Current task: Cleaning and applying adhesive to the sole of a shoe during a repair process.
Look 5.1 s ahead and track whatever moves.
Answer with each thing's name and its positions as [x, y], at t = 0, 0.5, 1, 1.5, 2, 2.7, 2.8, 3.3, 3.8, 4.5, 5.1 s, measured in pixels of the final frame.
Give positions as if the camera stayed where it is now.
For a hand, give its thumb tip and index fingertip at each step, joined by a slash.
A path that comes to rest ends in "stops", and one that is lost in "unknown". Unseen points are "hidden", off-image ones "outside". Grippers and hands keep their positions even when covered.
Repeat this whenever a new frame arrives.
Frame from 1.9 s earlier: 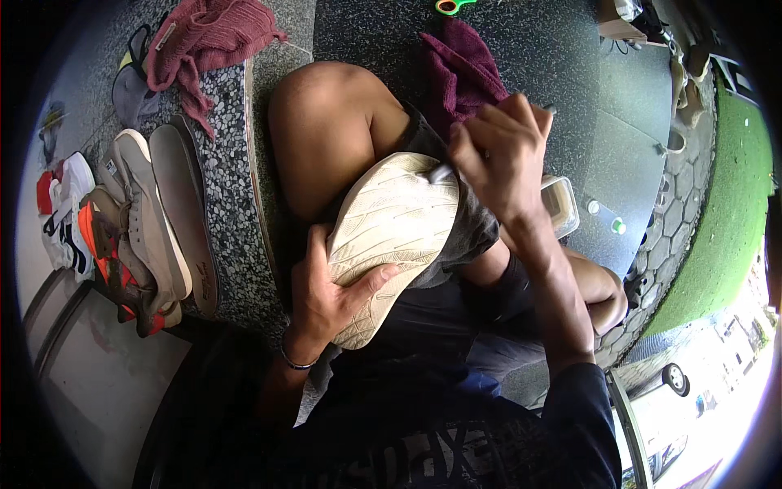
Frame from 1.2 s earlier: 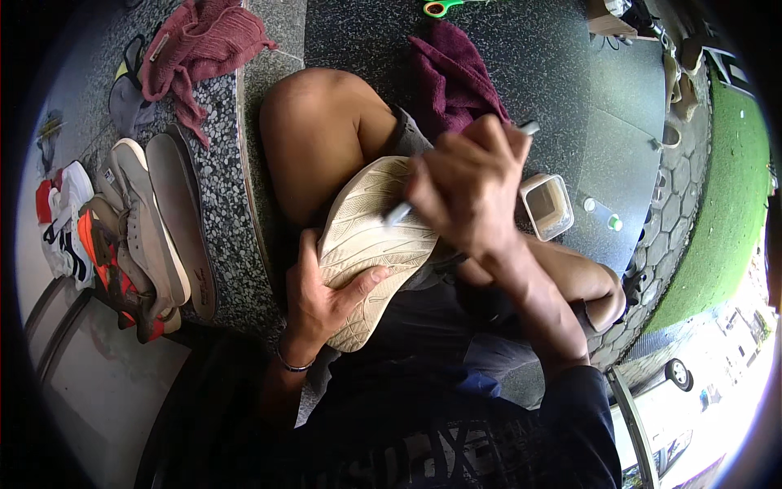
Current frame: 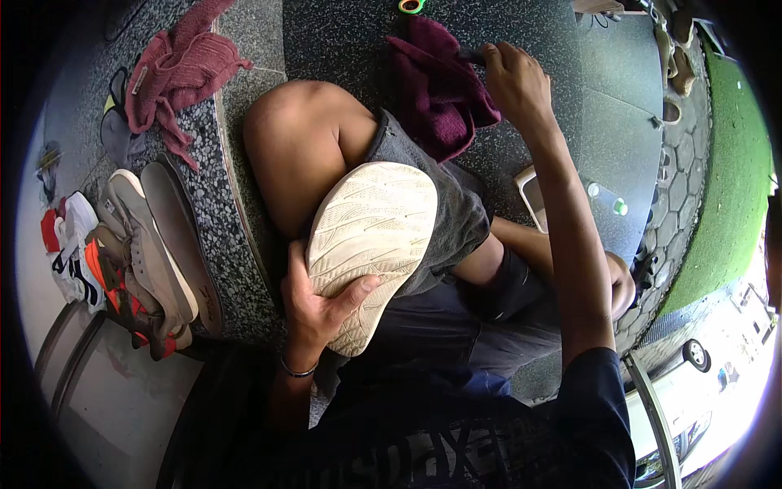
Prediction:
shoe with cream sole: [369, 247] [366, 245] [367, 248] [363, 253] [354, 256] [372, 244] [366, 248] [344, 343] [367, 246] [349, 263] [364, 251]
small black brush: [483, 59] [494, 91] stops
dark purple cloth: [440, 88] [448, 88] [451, 172] [437, 206] [432, 166] [470, 155] [436, 153] [361, 227] [448, 229] [430, 199] [434, 105]
left hand: [375, 276]/[332, 237] [372, 278]/[326, 236] [371, 279]/[325, 236] [376, 282]/[330, 243] [379, 274]/[332, 237] [383, 275]/[339, 239] [384, 275]/[341, 241] [377, 270]/[335, 232] [385, 279]/[338, 242] [377, 281]/[333, 240] [339, 269]/[318, 223]
right hand: [481, 45]/[489, 51] [457, 107]/[453, 71] [460, 198]/[454, 167] [432, 254]/[442, 224] [389, 208]/[392, 171] [459, 173]/[463, 149] [407, 196]/[411, 162] [356, 295]/[339, 265] [439, 300]/[431, 243] [373, 246]/[381, 218] [448, 113]/[471, 84]

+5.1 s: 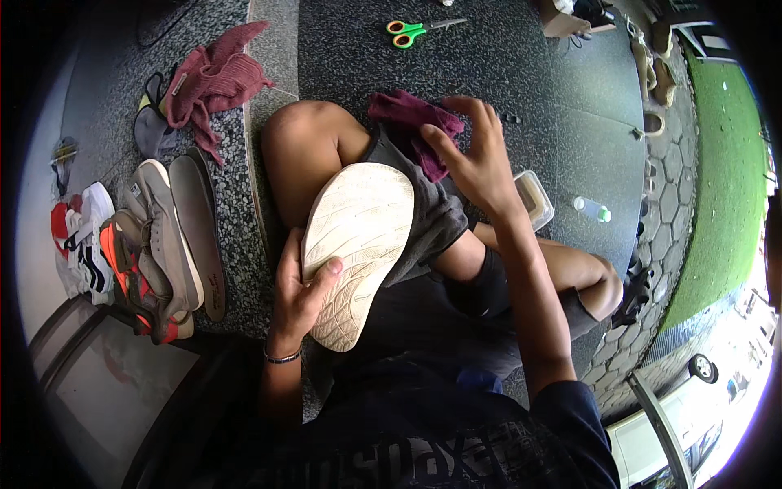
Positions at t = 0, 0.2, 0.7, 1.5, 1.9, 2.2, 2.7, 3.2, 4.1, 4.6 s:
shoe with cream sole: [357, 247] [312, 231] [310, 237] [321, 235] [310, 231] [315, 224] [326, 210] [328, 203] [335, 199] [342, 200]
small black brush: [511, 119] [511, 119] [511, 119] [477, 125] [546, 188] [547, 217] [552, 224] [507, 194] [351, 143] [345, 143]
left hand: [334, 258]/[319, 223] [283, 233]/[282, 197] [269, 230]/[271, 190] [272, 227]/[282, 187] [286, 238]/[243, 201] [358, 254]/[286, 193] [370, 260]/[297, 200] [380, 259]/[307, 200] [388, 252]/[292, 190] [394, 251]/[301, 186]
right hand: [428, 129]/[448, 105] [475, 145]/[486, 126] [479, 126]/[477, 102] [483, 131]/[491, 123] [554, 193]/[554, 187] [561, 225]/[560, 216] [570, 235]/[569, 226] [528, 215]/[523, 192] [400, 138]/[418, 141] [391, 151]/[407, 151]

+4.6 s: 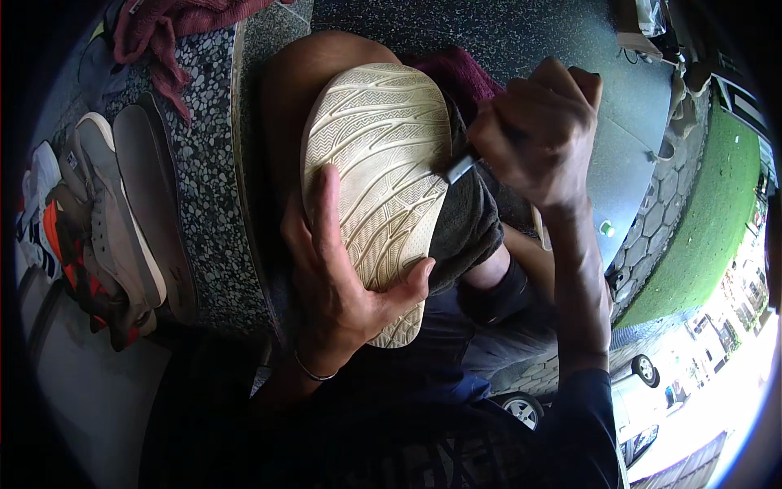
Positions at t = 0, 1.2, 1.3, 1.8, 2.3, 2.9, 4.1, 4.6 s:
shoe with cream sole: [376, 193] [377, 201] [372, 195] [370, 190] [367, 203] [371, 203] [366, 212] [375, 204]
small black brush: [474, 160] [461, 173] [460, 178] [477, 75] [457, 123] hidden [413, 134] hidden
dark purple cloth: [462, 78] [462, 78] [462, 78] [450, 83] [383, 118] [477, 212] [398, 120] [444, 250]
left hand: [429, 264]/[322, 169] [432, 265]/[323, 169] [430, 264]/[322, 166] [431, 269]/[310, 161] [426, 272]/[306, 166] [421, 282]/[309, 168] [396, 264]/[305, 170] [396, 264]/[308, 162]
right hand: [456, 138]/[478, 145] [457, 123]/[479, 137] [446, 146]/[471, 153] [450, 106]/[485, 77] [447, 156]/[463, 97] [502, 244]/[476, 187] [407, 168]/[435, 148] [445, 288]/[438, 257]

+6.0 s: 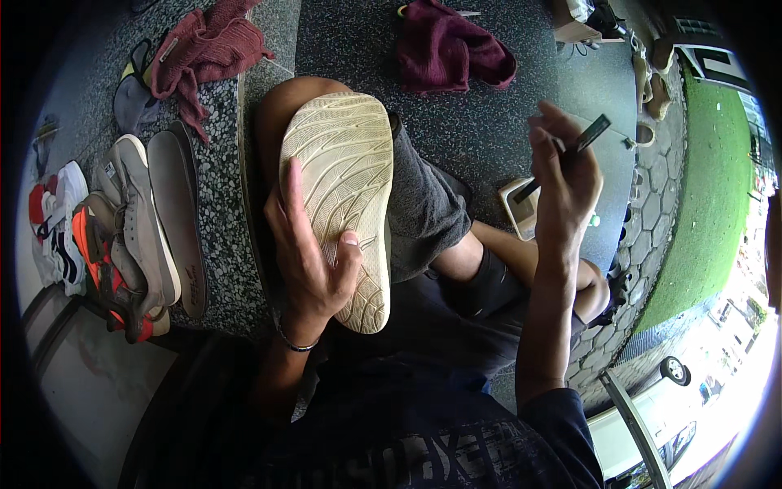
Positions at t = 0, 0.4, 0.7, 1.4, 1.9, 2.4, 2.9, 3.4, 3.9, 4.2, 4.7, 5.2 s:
shoe with cream sole: [345, 202] [338, 203] [368, 209] [384, 215] [321, 233] [331, 235] [329, 233] [333, 227] [332, 237] [338, 224] [339, 210] [352, 210]
small black brush: [565, 156] [523, 201] [496, 184] [535, 179] [538, 216] [533, 214] [547, 223] [549, 211] [551, 211] [523, 183] [412, 163] [409, 165]
left hand: [349, 233]/[291, 159] [348, 236]/[284, 167] [368, 258]/[299, 186] [396, 261]/[330, 175] [328, 275]/[246, 223] [334, 219]/[307, 188] [348, 215]/[324, 181] [349, 211]/[322, 180] [354, 212]/[273, 168] [369, 208]/[277, 148] [381, 210]/[306, 138] [390, 213]/[319, 136]
right hand: [531, 132]/[545, 108] [489, 181]/[482, 207] [477, 179]/[469, 180] [530, 195]/[530, 177] [550, 227]/[546, 212] [546, 231]/[537, 216] [557, 235]/[557, 226] [555, 224]/[558, 217] [558, 222]/[559, 213] [529, 197]/[526, 187] [394, 135]/[427, 158] [402, 130]/[417, 151]

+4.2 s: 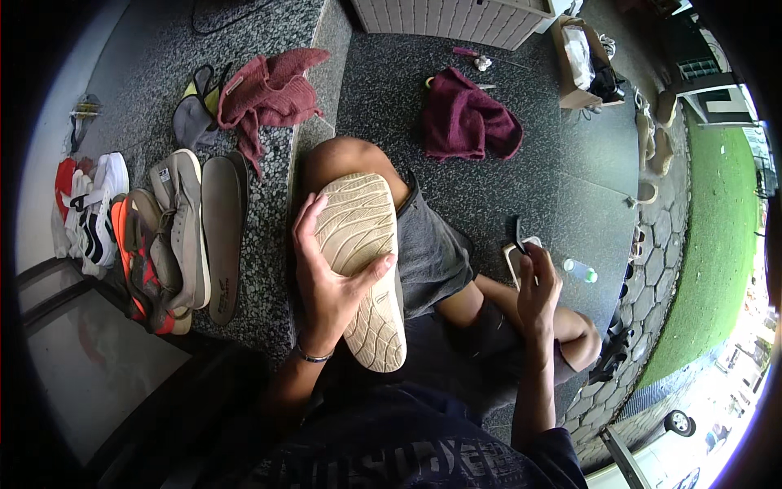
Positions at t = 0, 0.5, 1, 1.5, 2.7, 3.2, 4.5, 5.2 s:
small black brush: [522, 244] [428, 224] [425, 225] [435, 221] [483, 102] [405, 168] [424, 231] [410, 237]
dark purple cloth: [468, 120] [468, 120] [468, 120] [468, 120] [455, 122] [351, 183] [368, 254] [374, 225]
left hand: [390, 257]/[322, 198] [400, 260]/[347, 194] [407, 263]/[357, 194] [405, 262]/[352, 193] [407, 265]/[340, 191] [395, 271]/[328, 191] [402, 270]/[342, 191] [407, 261]/[364, 202]
right hand: [527, 257]/[525, 248] [416, 200]/[440, 221] [422, 195]/[432, 214] [443, 191]/[454, 218] [473, 105]/[493, 106] [387, 185]/[396, 169] [428, 239]/[425, 226] [413, 245]/[400, 220]

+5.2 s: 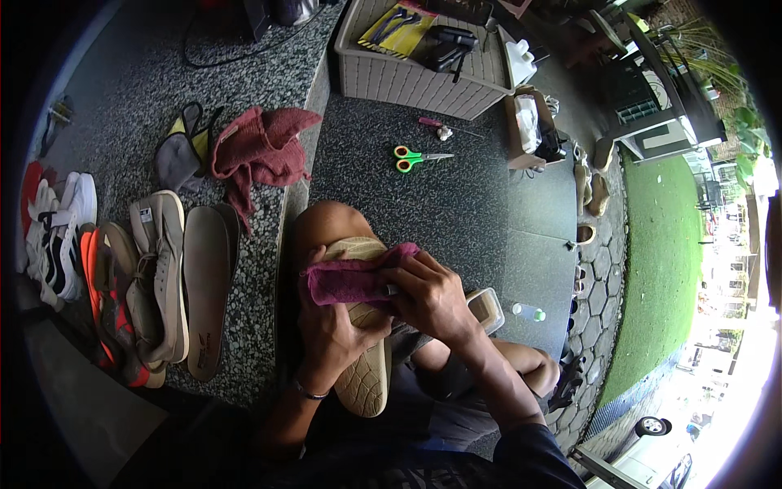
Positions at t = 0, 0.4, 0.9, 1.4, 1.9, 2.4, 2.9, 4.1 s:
shoe with cream sole: [360, 324] [360, 318] [363, 320] [361, 311] [361, 308] [360, 314] [357, 313] hidden
small black brush: [391, 290] [388, 284] [458, 282] [516, 278] [559, 251] [434, 307] [413, 301] [414, 306]
dark purple cloth: [357, 279] [355, 277] [406, 283] [474, 284] [521, 240] [462, 235] stops
left hand: [388, 312]/[353, 258] [388, 309]/[347, 255] [390, 313]/[340, 253] [394, 312]/[338, 245] [394, 312]/[337, 243] [391, 320]/[332, 252] [389, 318]/[328, 251] unknown
right hand: [393, 297]/[383, 274] [390, 291]/[380, 271] [410, 294]/[405, 276] [493, 280]/[485, 268] [546, 247]/[538, 232] [422, 305]/[421, 306] [410, 304]/[419, 297] [410, 305]/[421, 304]

